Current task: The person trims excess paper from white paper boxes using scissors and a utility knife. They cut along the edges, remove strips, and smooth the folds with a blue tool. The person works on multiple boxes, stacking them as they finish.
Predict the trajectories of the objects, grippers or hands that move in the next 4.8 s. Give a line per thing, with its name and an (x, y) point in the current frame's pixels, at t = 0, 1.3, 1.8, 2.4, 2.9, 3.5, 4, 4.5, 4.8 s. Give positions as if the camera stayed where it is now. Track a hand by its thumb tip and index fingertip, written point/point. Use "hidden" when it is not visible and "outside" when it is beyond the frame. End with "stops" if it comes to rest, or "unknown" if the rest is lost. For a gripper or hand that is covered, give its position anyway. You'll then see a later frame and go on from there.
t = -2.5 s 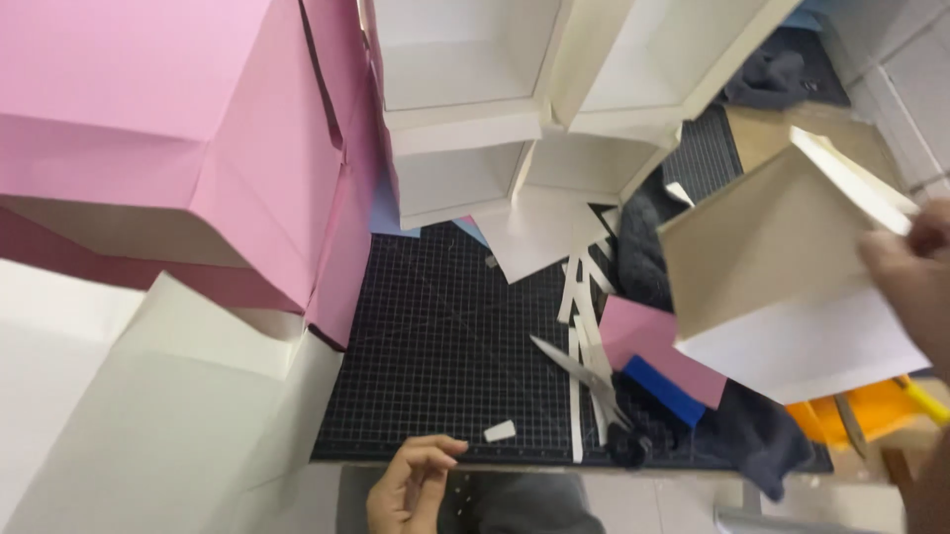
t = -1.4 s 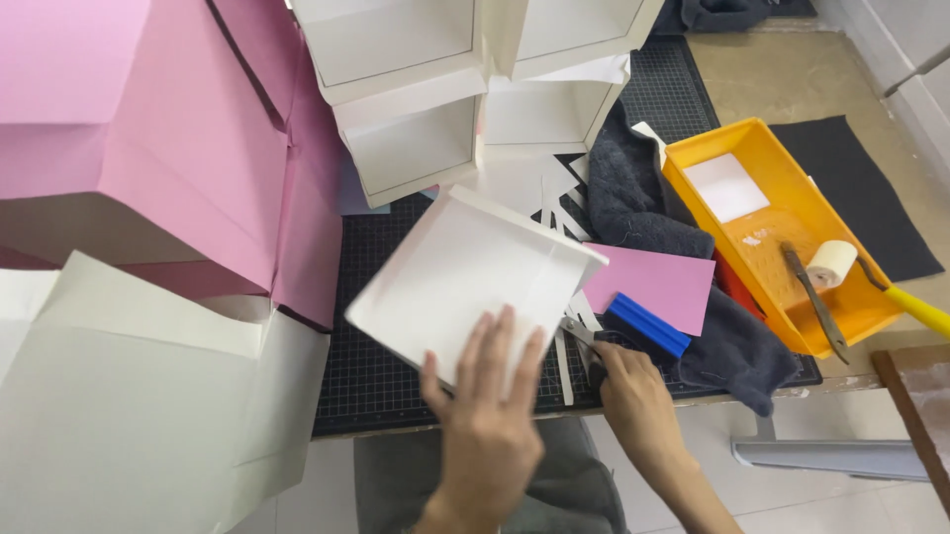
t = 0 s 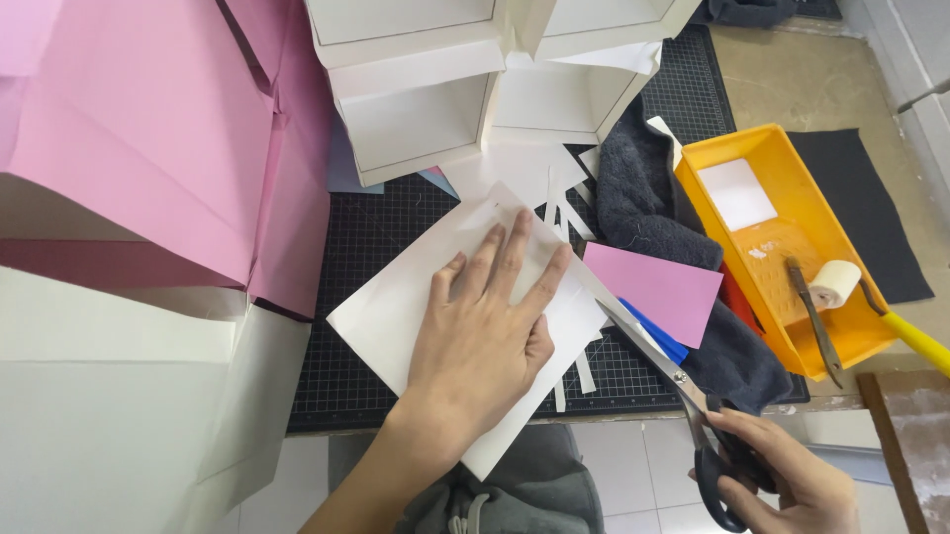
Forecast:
black-handled scissors: (683, 383) (665, 354) (668, 354) (660, 333) (663, 335) (647, 321) (648, 317) (625, 293) (620, 287)
left hand: (536, 317)/(566, 248) (541, 310)/(564, 239) (543, 310)/(554, 235) (561, 316)/(492, 218) (563, 316)/(488, 215) (567, 319)/(487, 219) (570, 317)/(490, 215) (574, 316)/(492, 214) (577, 312)/(494, 212)
right hand: (720, 480)/(712, 423) (710, 435)/(700, 385) (714, 437)/(699, 391) (709, 420)/(692, 365) (714, 425)/(695, 371) (685, 400)/(675, 349) (696, 398)/(679, 347) (659, 369)/(649, 317) (664, 361)/(646, 311)

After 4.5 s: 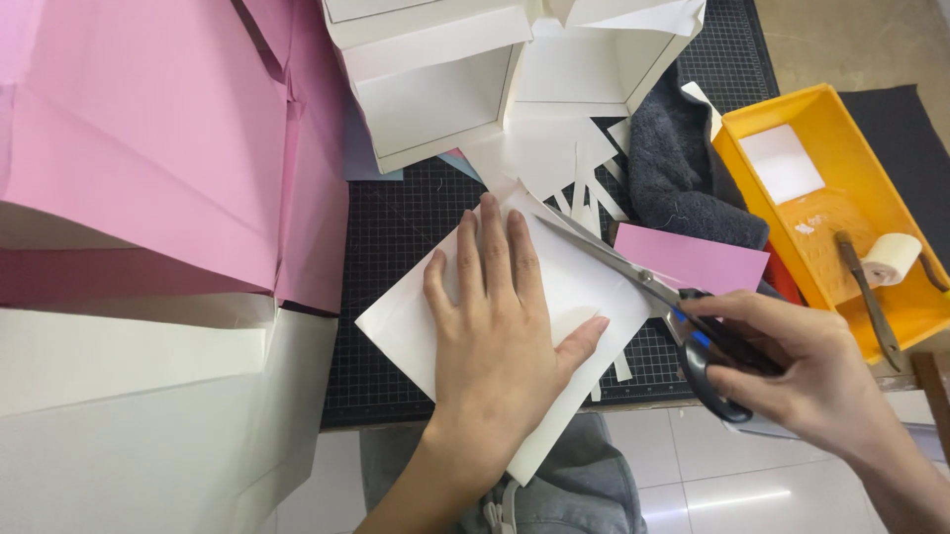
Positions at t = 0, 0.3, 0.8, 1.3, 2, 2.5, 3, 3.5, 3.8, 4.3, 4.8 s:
white paper box: (505, 320) (509, 319) (508, 321) (509, 324) (513, 330) (510, 330) (512, 328) (512, 328) (515, 326) (521, 321) (529, 306)
black-handled scissors: (658, 288) (651, 280) (641, 267) (631, 254) (633, 262) (620, 250) (626, 242) (695, 302) (693, 325) (682, 324) (679, 332)
left hand: (605, 319)/(512, 211) (608, 315)/(514, 209) (607, 314)/(503, 209) (609, 314)/(504, 210) (610, 316)/(506, 213) (607, 321)/(507, 216) (608, 322)/(506, 216) (613, 338)/(511, 218) (615, 339)/(514, 216) stops
right hand: (699, 374)/(687, 316) (704, 365)/(683, 309) (681, 350)/(670, 290) (675, 337)/(663, 282) (670, 343)/(656, 285) (655, 332)/(631, 264) (675, 318)/(647, 261) (741, 387)/(719, 313) (738, 413)/(716, 337) (726, 404)/(701, 339) (722, 423)/(705, 348)

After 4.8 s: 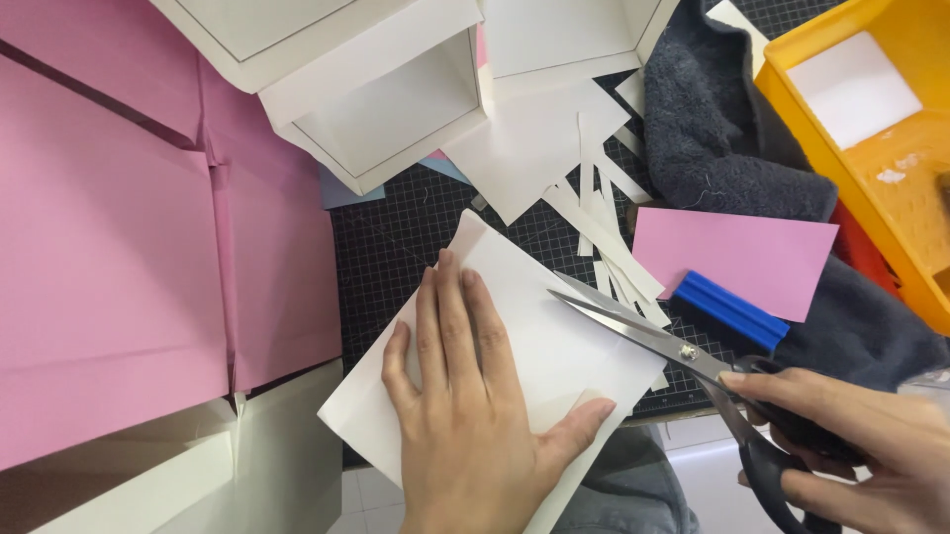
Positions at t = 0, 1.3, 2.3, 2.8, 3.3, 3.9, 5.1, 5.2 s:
black-handled scissors: (698, 359) (650, 325) (642, 313) (607, 283) (621, 271) (611, 269) (630, 288) (633, 289)
left hand: (614, 398)/(470, 274) (617, 385)/(469, 267) stops
right hand: (755, 472)/(729, 382) (717, 431)/(686, 341) (700, 415)/(678, 344) (669, 380)/(642, 302) (689, 364)/(653, 288) (692, 361)/(643, 288) (695, 390)/(660, 311) (705, 392)/(663, 311)

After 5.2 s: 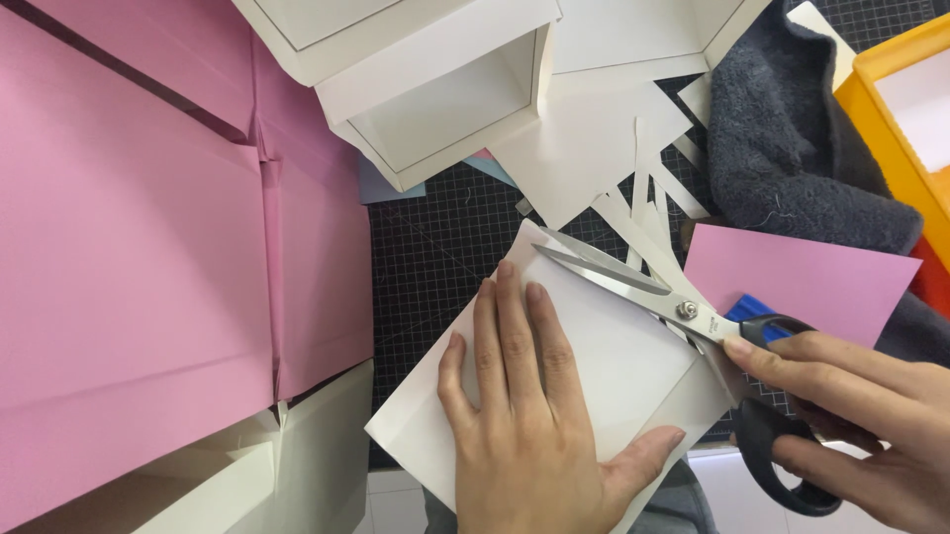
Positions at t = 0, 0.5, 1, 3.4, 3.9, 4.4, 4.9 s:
white paper box: (549, 393) (549, 393) (549, 392) (488, 352) (530, 344) (521, 349) (516, 348)
black-handled scissors: (696, 317) (694, 317) (717, 327) (654, 364) stops
blue squeegee with black felt edge: (754, 314) (754, 314) (754, 314) (760, 348) (826, 448) (683, 415) (680, 392)
left hand: (685, 421)/(534, 288) (685, 423)/(534, 287) (687, 422)/(535, 290) (449, 485)/(430, 488) (596, 479)/(600, 477) (593, 489)/(607, 486) (597, 491)/(603, 482)
right hand: (770, 436)/(731, 346) (769, 439)/(731, 348) (781, 453)/(751, 353) (731, 364)/(770, 318) (816, 459)/(747, 330) (673, 426)/(723, 369) (703, 394)/(738, 354)

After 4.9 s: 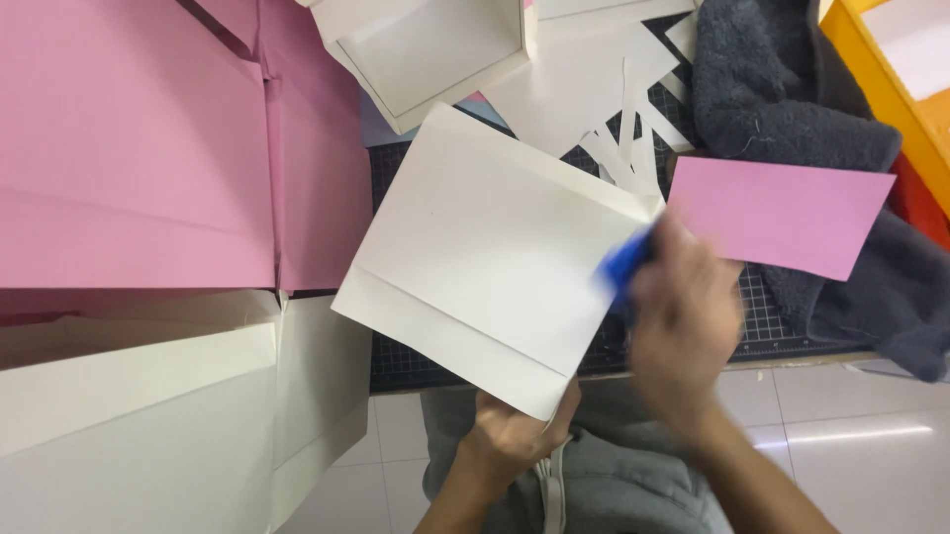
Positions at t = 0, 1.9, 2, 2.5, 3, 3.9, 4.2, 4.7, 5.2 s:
white paper box: (493, 258) (486, 247) (487, 259) (519, 242) (486, 275) (478, 199) (473, 193) (483, 178) (486, 166)
black-handled scissors: (612, 338) (612, 338) (613, 343) (617, 357) (620, 364) (663, 298) (711, 344) (615, 385) (614, 357)
blue squeegee with black felt edge: (628, 264) (673, 144) (584, 290) (767, 153) (773, 160) stops
left hand: (566, 384)/(572, 378) (576, 359)/(583, 348) (583, 363)/(583, 349) (679, 387)/(650, 337) (420, 279)/(331, 209) (493, 262)/(503, 139) (475, 244)/(499, 129) (480, 223)/(501, 104) (482, 198)/(503, 89)
right hand: (652, 270)/(679, 223) (673, 187)/(726, 151) (652, 263)/(664, 254) (744, 193)/(793, 119) (654, 318)/(654, 318) (680, 332)/(706, 272) (724, 374)/(735, 313) (671, 385)/(626, 400) (646, 343)/(622, 371)

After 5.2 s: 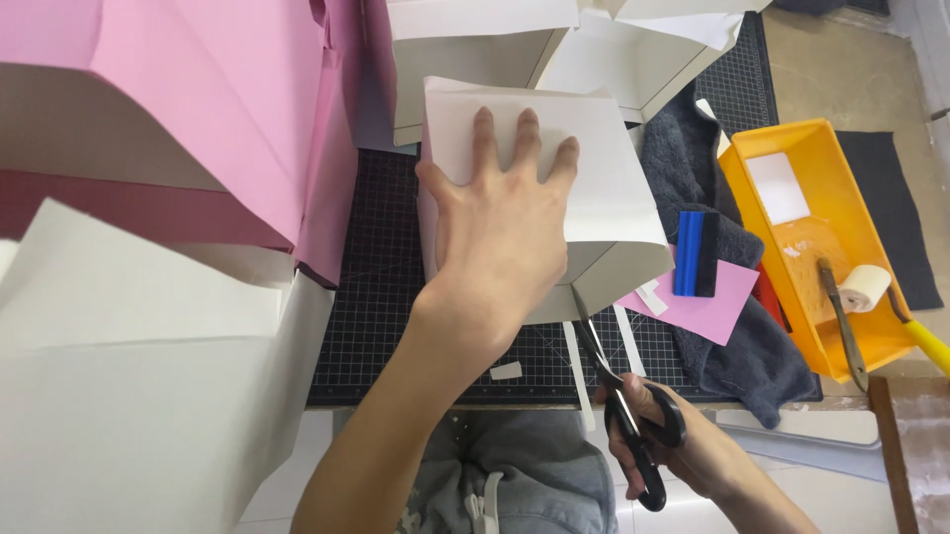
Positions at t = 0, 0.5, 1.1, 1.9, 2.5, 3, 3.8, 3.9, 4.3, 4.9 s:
white paper box: (537, 196) (540, 190) (552, 191) (568, 201) (572, 195) (544, 212) (501, 240) (502, 228) (517, 220) (518, 207)
black-handled scissors: (612, 386) (612, 388) (504, 440) (467, 425) (464, 430) (654, 447) (623, 418) (625, 437) (618, 416) (614, 394)
left hand: (530, 222)/(568, 136) (536, 218)/(567, 134) (540, 220)/(573, 128) (535, 216)/(583, 129) (521, 205)/(583, 115) (517, 293)/(485, 276) (504, 274)/(554, 193) (521, 243)/(560, 177) (561, 231)/(585, 169) (559, 221)/(583, 163)
right hand: (632, 377)/(592, 406) (606, 398)/(592, 406) (547, 440)/(491, 469) (457, 387)/(450, 424) (471, 459)/(464, 459) (744, 482)/(623, 457) (629, 447)/(634, 460) (632, 465)/(640, 473) (627, 421)/(619, 450) (598, 391)/(632, 427)

